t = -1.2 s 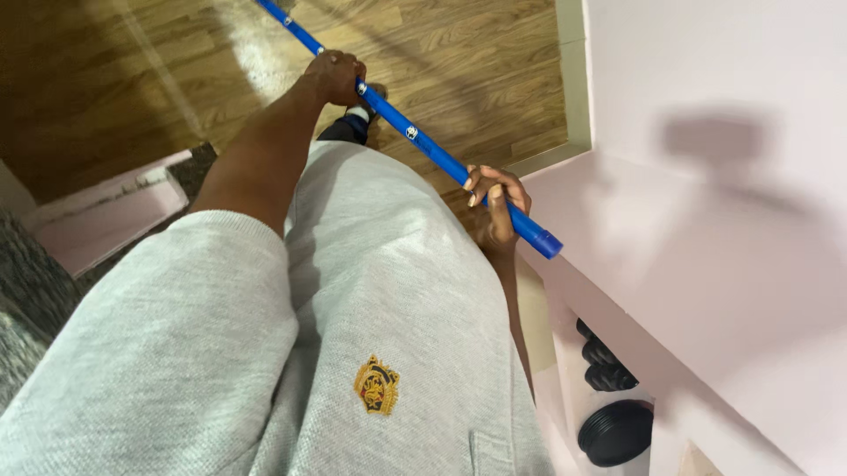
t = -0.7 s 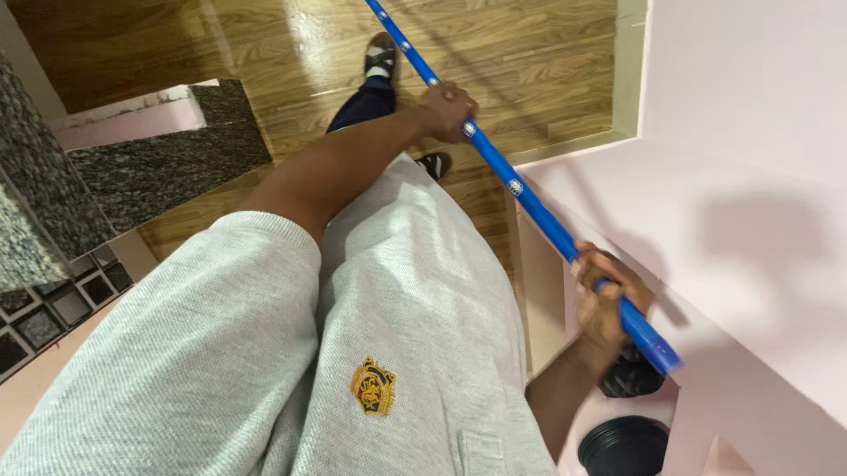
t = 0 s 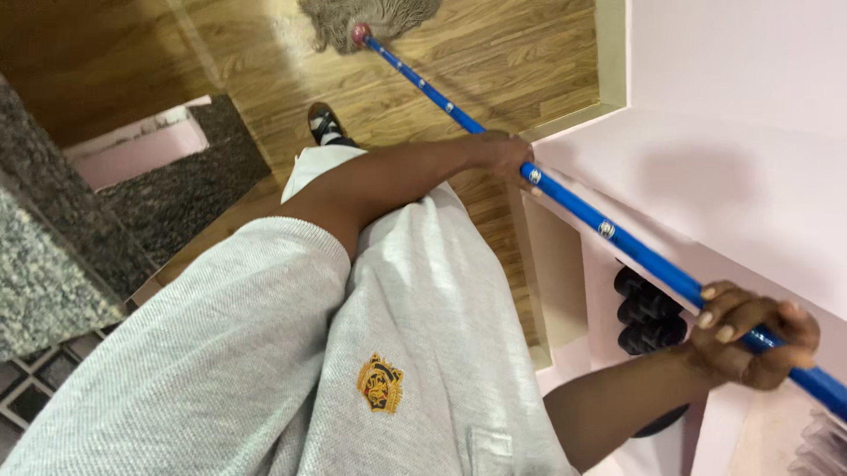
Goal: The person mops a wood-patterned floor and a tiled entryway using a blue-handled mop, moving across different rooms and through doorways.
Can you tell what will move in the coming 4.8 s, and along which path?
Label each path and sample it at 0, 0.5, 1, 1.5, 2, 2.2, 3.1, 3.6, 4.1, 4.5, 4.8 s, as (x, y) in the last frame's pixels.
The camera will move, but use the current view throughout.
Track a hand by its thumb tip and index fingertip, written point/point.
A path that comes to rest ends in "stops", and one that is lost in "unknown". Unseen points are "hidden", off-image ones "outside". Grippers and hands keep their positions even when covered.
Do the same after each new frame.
blue-handled string mop: (540, 180) (406, 98) (341, 45) (456, 13) outside (550, 10) outside outside outside (13, 192) (3, 192)
left hand: (529, 195)/(512, 181) (413, 117)/(405, 100) (347, 57)/(336, 48) (442, 34)/(427, 30) (584, 22)/(556, 22) (548, 39)/(520, 35) outside (26, 87)/(58, 107) (392, 219)/(412, 214) (383, 279)/(400, 273) (382, 309)/(391, 302)
right hand: (799, 364)/(780, 304) (626, 175)/(603, 135) (505, 58)/(475, 34) outside outside outside unknown

